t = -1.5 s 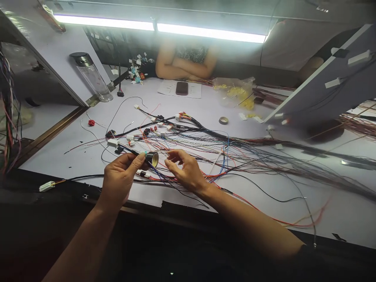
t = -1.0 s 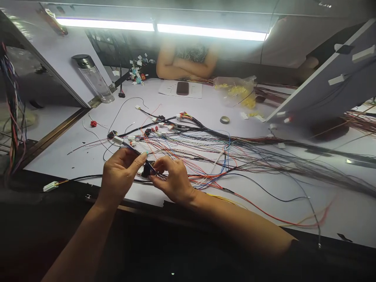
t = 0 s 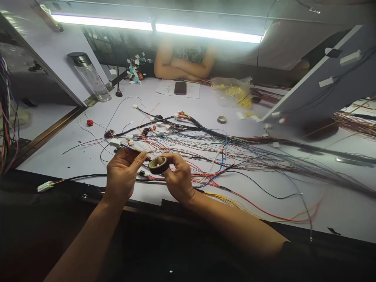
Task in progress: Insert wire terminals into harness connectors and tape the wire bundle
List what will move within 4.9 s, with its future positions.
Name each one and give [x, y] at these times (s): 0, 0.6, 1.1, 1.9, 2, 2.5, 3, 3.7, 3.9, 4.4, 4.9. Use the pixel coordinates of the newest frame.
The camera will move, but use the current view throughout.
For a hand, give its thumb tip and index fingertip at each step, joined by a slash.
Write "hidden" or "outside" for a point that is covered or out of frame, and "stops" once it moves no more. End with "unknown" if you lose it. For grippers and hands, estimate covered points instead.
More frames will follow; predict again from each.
black tape roll: [159, 164] [160, 160] [154, 143] [155, 152] [158, 152] [157, 154] [154, 165] [167, 162] [168, 160] [168, 159] [165, 152]
multicolored wire harness: [140, 155] [144, 156] [158, 155] [143, 148] [144, 148] [144, 146] [147, 146] [147, 151] [148, 151] [150, 156] [151, 150]
left hand: [147, 152]/[141, 149] [150, 158]/[148, 157] [147, 143]/[143, 146] [150, 149]/[149, 152] [152, 151]/[150, 153] [151, 148]/[151, 146] [154, 148]/[152, 149] [153, 151]/[151, 153] [154, 154]/[153, 153] [158, 158]/[156, 157] [159, 153]/[158, 149]
right hand: [159, 161]/[159, 160] [158, 160]/[156, 162] [172, 165]/[175, 172] [163, 149]/[155, 144] [164, 149]/[157, 147] [163, 157]/[160, 150] [161, 159]/[162, 162] [168, 157]/[169, 159] [168, 154]/[172, 157] [168, 160]/[167, 162] [172, 161]/[173, 157]

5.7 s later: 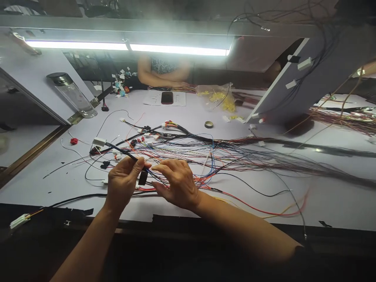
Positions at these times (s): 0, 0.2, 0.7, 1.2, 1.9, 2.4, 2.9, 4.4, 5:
black tape roll: [143, 178] [143, 183] [161, 174] [157, 171] [151, 172] [150, 176] [148, 187] [147, 202] [160, 179]
multicolored wire harness: [136, 160] [137, 161] [134, 165] [138, 173] [138, 170] [140, 179] [138, 181] [133, 182] [138, 185]
left hand: [145, 161]/[145, 162] [146, 162]/[146, 164] [141, 164]/[141, 166] [148, 174]/[145, 172] [146, 173]/[146, 171] [148, 181]/[148, 177] [145, 180]/[144, 179] [142, 181]/[146, 182] [150, 187]/[146, 184]
right hand: [151, 182]/[151, 171] [150, 179]/[143, 176] [161, 169]/[163, 166] [159, 170]/[160, 171] [148, 182]/[155, 178] [149, 184]/[155, 184] [167, 180]/[168, 177] [147, 193]/[145, 196] [162, 175]/[166, 176]

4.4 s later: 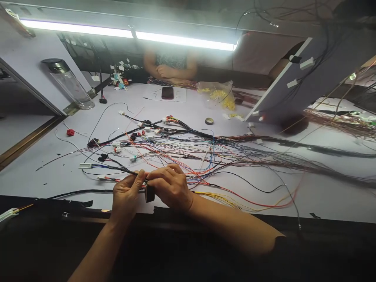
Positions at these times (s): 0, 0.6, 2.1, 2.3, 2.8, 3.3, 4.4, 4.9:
black tape roll: [150, 193] [162, 172] [166, 174] [168, 171] [165, 172] [165, 172] [172, 177] [171, 170]
multicolored wire harness: [136, 174] [140, 177] [143, 170] [144, 172] [145, 174] [149, 173] [149, 169] [150, 173]
left hand: [144, 173]/[148, 174] [152, 179]/[149, 177] [155, 171]/[150, 168] [155, 172]/[150, 170] [159, 174]/[157, 174] [158, 172]/[159, 168] [155, 169]/[153, 163] [160, 173]/[159, 171]
right hand: [151, 184]/[148, 187] [164, 168]/[168, 169] [164, 169]/[165, 169] [164, 166]/[165, 169] [168, 167]/[166, 172] [169, 171]/[168, 174] [169, 170]/[170, 172] [170, 171]/[167, 175]

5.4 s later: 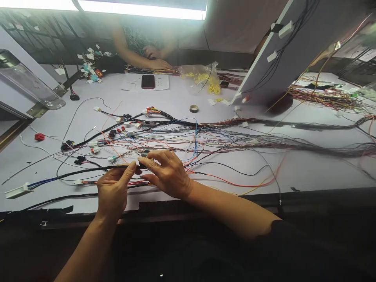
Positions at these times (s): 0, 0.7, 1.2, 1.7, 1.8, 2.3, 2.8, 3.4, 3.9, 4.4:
black tape roll: [140, 167] [142, 171] [143, 188] [150, 170] [150, 170] [151, 162] [148, 162] [140, 174] [145, 180] hidden
right hand: [142, 176]/[139, 161] [147, 175]/[144, 163] [140, 177]/[136, 178] [144, 165]/[149, 165] [145, 165]/[149, 165] [161, 163]/[155, 152] [149, 167]/[148, 164] [153, 163]/[148, 160] [148, 171]/[148, 173] unknown

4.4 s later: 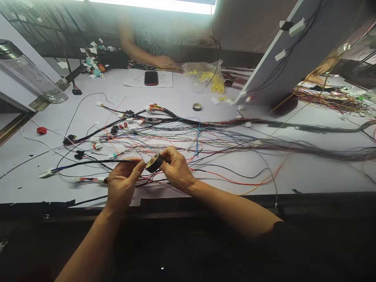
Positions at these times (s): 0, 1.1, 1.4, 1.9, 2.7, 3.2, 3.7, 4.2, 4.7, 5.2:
black tape roll: hidden [143, 161] [141, 162] [146, 166] [153, 170] [159, 164] hidden hidden hidden [176, 143]
multicolored wire harness: [130, 161] [125, 162] [124, 157] [121, 153] [132, 162] [139, 158] [144, 157] [146, 161] [146, 164] [144, 164]
left hand: [143, 164]/[141, 160] [139, 163]/[138, 159] [139, 157]/[135, 155] [134, 151]/[133, 152] [146, 162]/[146, 161] [152, 161]/[152, 160] [157, 161]/[158, 163] [159, 167]/[160, 166] [159, 167]/[161, 171] [153, 166]/[155, 166]

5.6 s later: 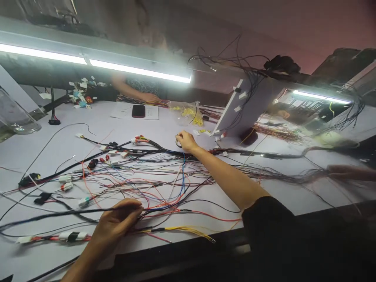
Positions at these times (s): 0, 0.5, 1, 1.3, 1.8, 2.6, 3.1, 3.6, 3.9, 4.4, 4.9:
multicolored wire harness: [129, 208] [132, 209] [134, 211] [132, 213] [122, 209] [86, 216] [77, 226] [98, 235] [108, 248] [108, 247] [107, 242]
left hand: [142, 211]/[139, 206] [143, 209]/[138, 205] [142, 210]/[137, 205] [141, 211]/[136, 205] [132, 203]/[135, 205] [74, 208]/[87, 206] [42, 213]/[54, 216] [20, 257]/[38, 240] outside outside unknown
right hand: [177, 137]/[177, 138] [175, 134]/[175, 132] [176, 141]/[175, 141] [177, 142]/[178, 141] [155, 173]/[156, 172] [111, 221]/[114, 215] [91, 224]/[100, 227] [116, 238]/[112, 224] [125, 243]/[119, 234] [124, 241]/[118, 235] [125, 238]/[121, 233]

